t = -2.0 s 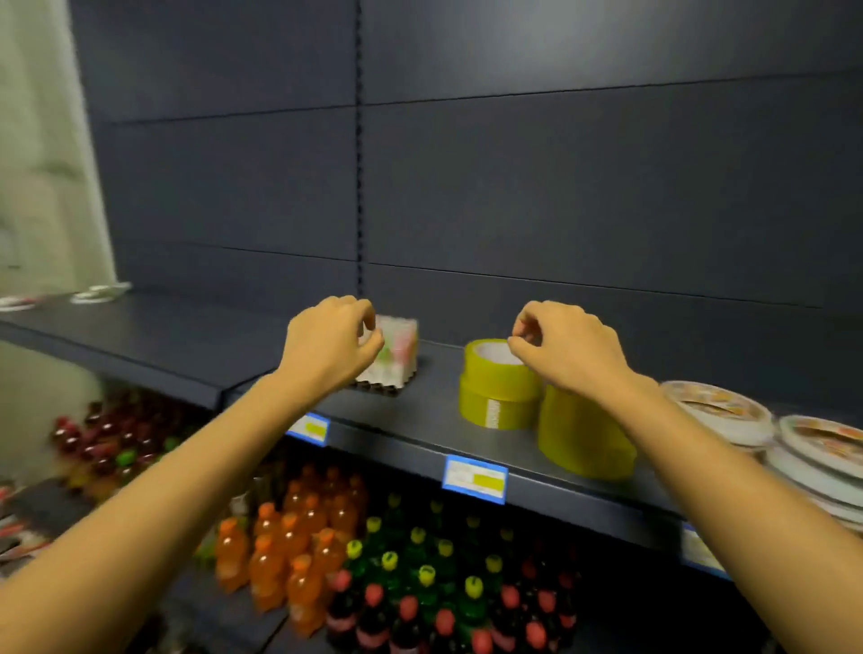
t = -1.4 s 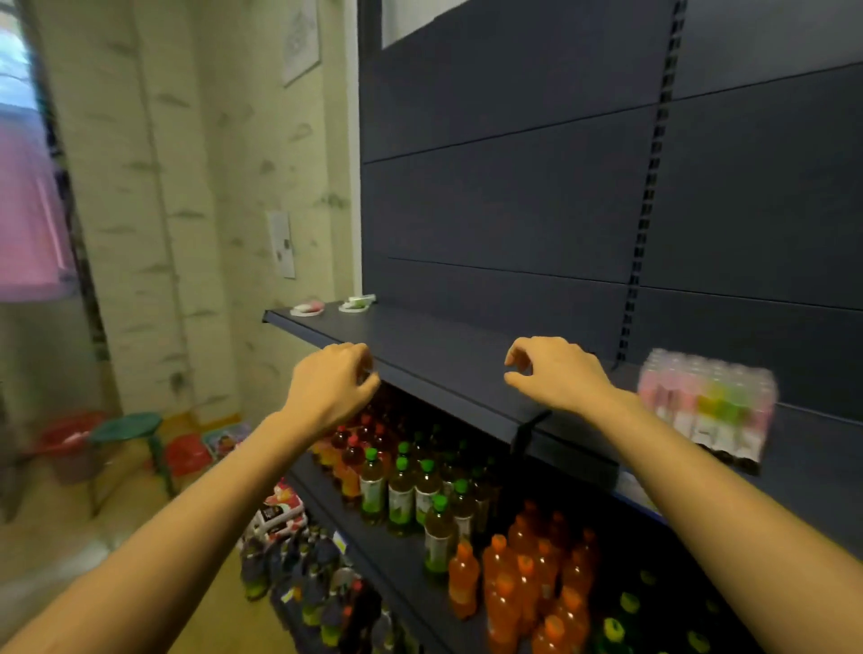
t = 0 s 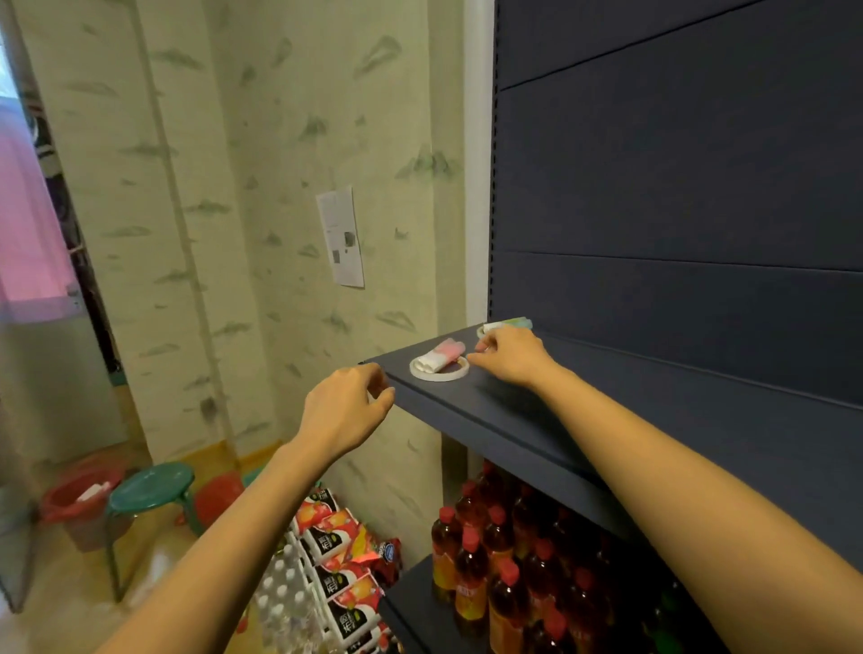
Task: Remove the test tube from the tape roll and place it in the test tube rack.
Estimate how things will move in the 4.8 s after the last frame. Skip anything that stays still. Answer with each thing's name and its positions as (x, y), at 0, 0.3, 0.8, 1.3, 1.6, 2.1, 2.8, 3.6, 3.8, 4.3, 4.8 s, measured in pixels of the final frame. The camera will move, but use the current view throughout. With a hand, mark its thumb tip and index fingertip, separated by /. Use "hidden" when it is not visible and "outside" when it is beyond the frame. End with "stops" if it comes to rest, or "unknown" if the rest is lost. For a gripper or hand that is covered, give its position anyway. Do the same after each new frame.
pink and white tube: (444, 357) (442, 360) (475, 342) (607, 354) outside hidden hidden hidden hidden hidden hidden
pink and white tube: (434, 355) (434, 355) (437, 356) (485, 330) (666, 354) hidden hidden hidden hidden hidden hidden
left hand: (390, 378)/(384, 383) (390, 342)/(390, 344) (448, 336)/(423, 349) (501, 307)/(484, 316) (704, 321)/(678, 330) unknown
right hand: (465, 353)/(474, 359) (442, 336)/(461, 348) (472, 314)/(474, 311) (616, 324)/(620, 311) outside unknown

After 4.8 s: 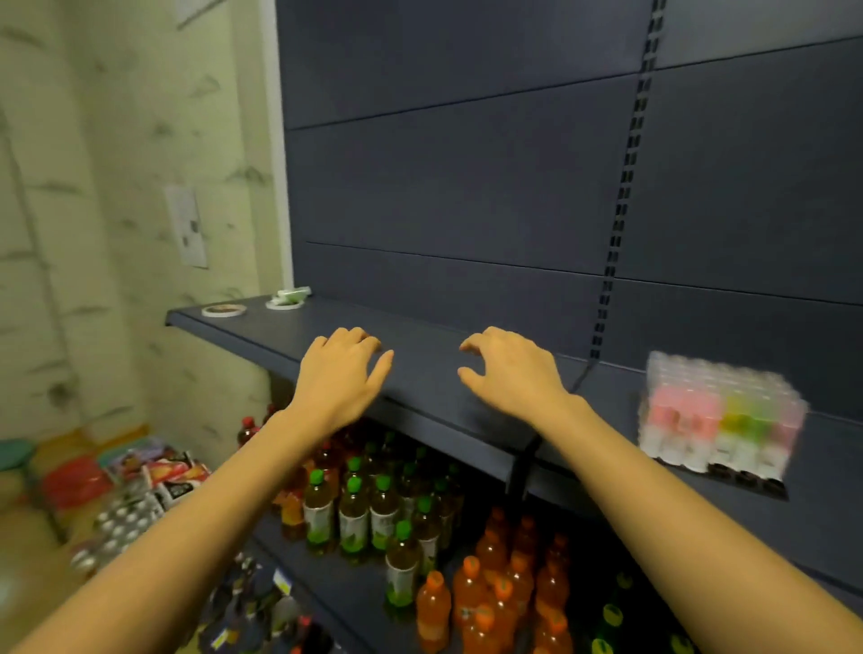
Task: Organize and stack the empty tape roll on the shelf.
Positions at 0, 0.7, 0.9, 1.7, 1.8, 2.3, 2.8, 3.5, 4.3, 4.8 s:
green and white tube: (286, 301) (286, 301) (286, 301) (287, 303) (292, 305) (298, 285) (298, 297) (356, 356) (661, 466) (754, 440)
thin white tape roll: (224, 310) (224, 310) (224, 310) (224, 310) (224, 310) (220, 311) (248, 299) (339, 350) (532, 393) (607, 371)
left hand: (390, 349)/(380, 345) (177, 315)/(177, 321) (169, 312)/(170, 318) (200, 290)/(197, 295) (202, 289)/(201, 293) (227, 305)/(210, 304) (255, 287)/(248, 291) (343, 328)/(331, 335) (530, 361)/(503, 369) (592, 338)/(568, 349)
right hand: (457, 357)/(458, 333) (252, 318)/(265, 307) (238, 313)/(249, 307) (280, 284)/(293, 282) (282, 284)/(299, 280) (274, 270)/(292, 259) (280, 283)/(296, 274) (352, 341)/(366, 326) (654, 445)/(699, 425) (717, 410)/(746, 387)

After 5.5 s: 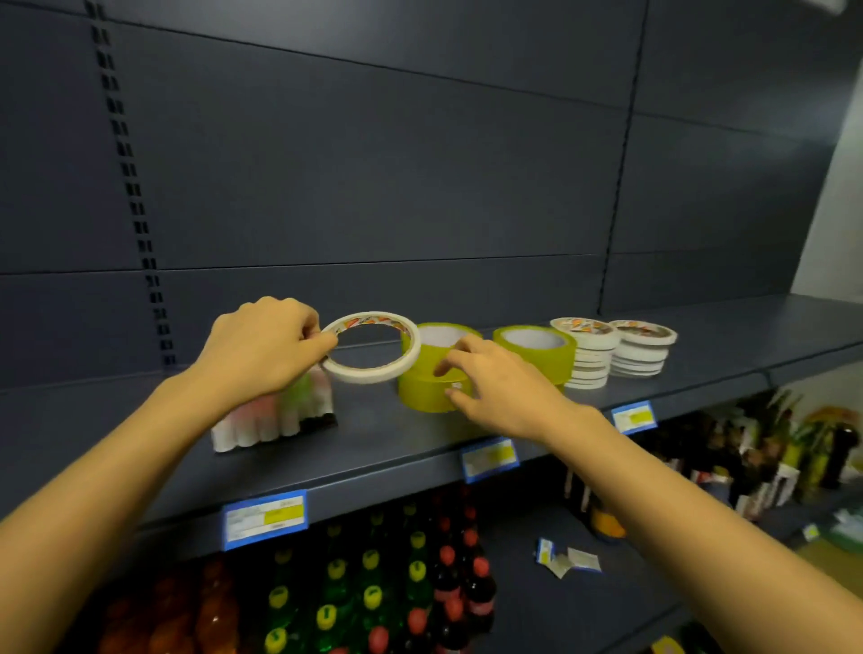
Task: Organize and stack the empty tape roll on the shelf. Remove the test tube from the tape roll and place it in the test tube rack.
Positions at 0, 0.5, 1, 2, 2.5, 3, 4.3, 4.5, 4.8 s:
thin white tape roll: (369, 347) (605, 318) (648, 314) (648, 326) stops
left hand: (333, 324)/(309, 350) (571, 298)/(549, 319) (614, 298)/(607, 304) (490, 367)/(463, 365) (287, 544)/(221, 569) unknown
right hand: (441, 380)/(433, 361) (676, 366)/(662, 357) (714, 316)/(702, 315) (570, 331)/(550, 321) (416, 420)/(376, 398) outside outside outside outside

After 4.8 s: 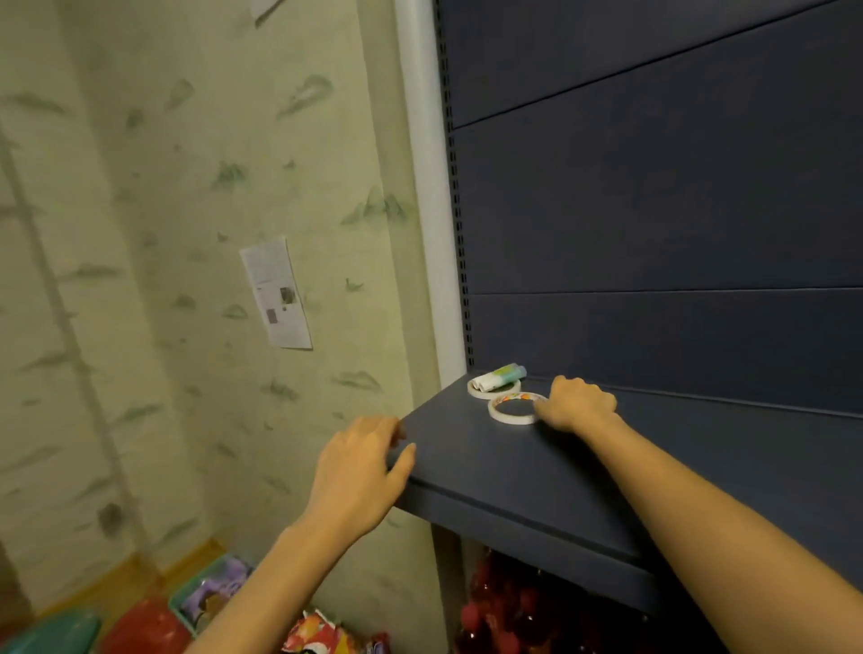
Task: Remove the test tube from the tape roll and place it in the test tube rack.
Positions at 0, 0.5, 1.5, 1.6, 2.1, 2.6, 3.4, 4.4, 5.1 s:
teal and white tube: (503, 378) (503, 378) hidden hidden (708, 370) outside hidden hidden hidden
thin white tape roll: (518, 409) (571, 407) (640, 424) (655, 425) outside hidden hidden hidden hidden
left hand: (415, 434)/(408, 428) (466, 365)/(460, 367) (516, 364)/(516, 365) (526, 356)/(520, 357) (746, 325)/(720, 335) unknown
right hand: (535, 397)/(558, 390) (584, 394)/(598, 401) (658, 405)/(674, 405) (677, 407)/(693, 407) outside unknown

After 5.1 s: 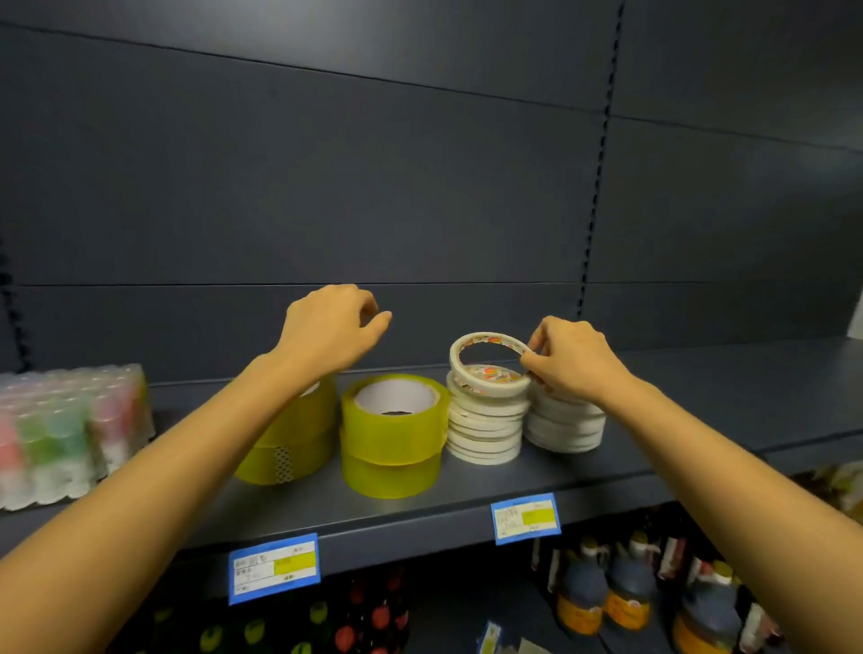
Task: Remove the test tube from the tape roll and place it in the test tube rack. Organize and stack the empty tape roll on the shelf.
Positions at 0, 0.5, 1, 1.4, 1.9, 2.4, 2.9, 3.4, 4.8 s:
thin white tape roll: (492, 363) (481, 383) stops
left hand: (391, 300)/(375, 304) (264, 324)/(248, 326) unknown
right hand: (522, 353)/(530, 354) (361, 337)/(355, 321) outside outside unknown

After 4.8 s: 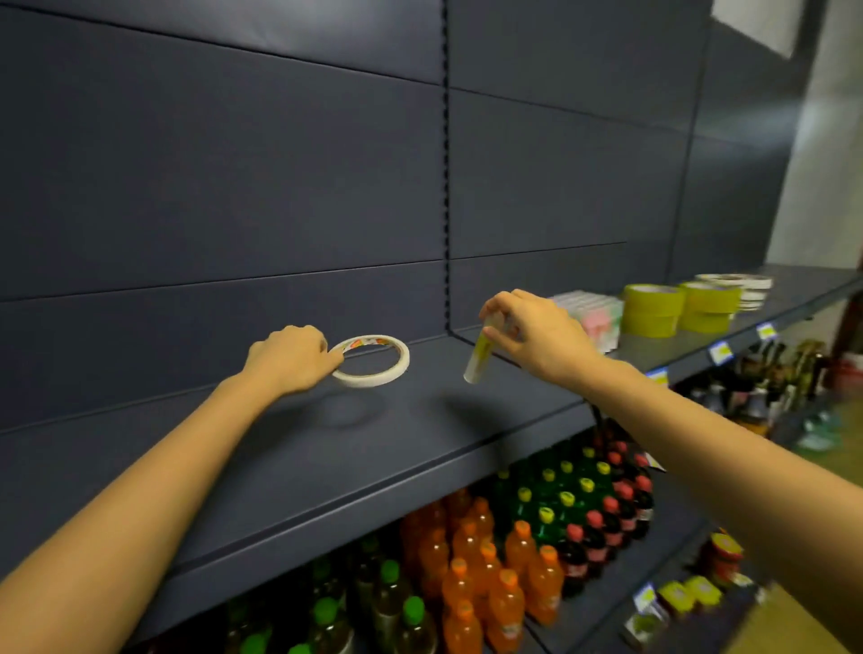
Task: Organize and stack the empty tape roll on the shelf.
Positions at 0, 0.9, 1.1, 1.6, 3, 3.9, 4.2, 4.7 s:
yellow and white tube: (480, 353) (659, 311) (639, 315) (634, 317) hidden hidden hidden hidden
thin white tape roll: (368, 360) (587, 281) (588, 268) (597, 258) (736, 280) (716, 280) stops
stack of white tape rolls: (752, 294) (752, 294) (752, 294) (752, 294) (752, 294) (743, 293) (739, 289) (730, 290)
left hand: (340, 347)/(317, 374) (575, 264)/(557, 283) (578, 254)/(562, 272) (596, 244)/(584, 262) (746, 256)/(738, 261) (744, 281)/(722, 281) (719, 266)/(736, 270) (713, 263)/(710, 274)
right hand: (482, 323)/(482, 312) (660, 294)/(656, 284) (639, 301)/(639, 291) (640, 302)/(621, 285) (775, 259)/(768, 260) (729, 267)/(723, 280) (728, 263)/(717, 274) (725, 263)/(711, 272)

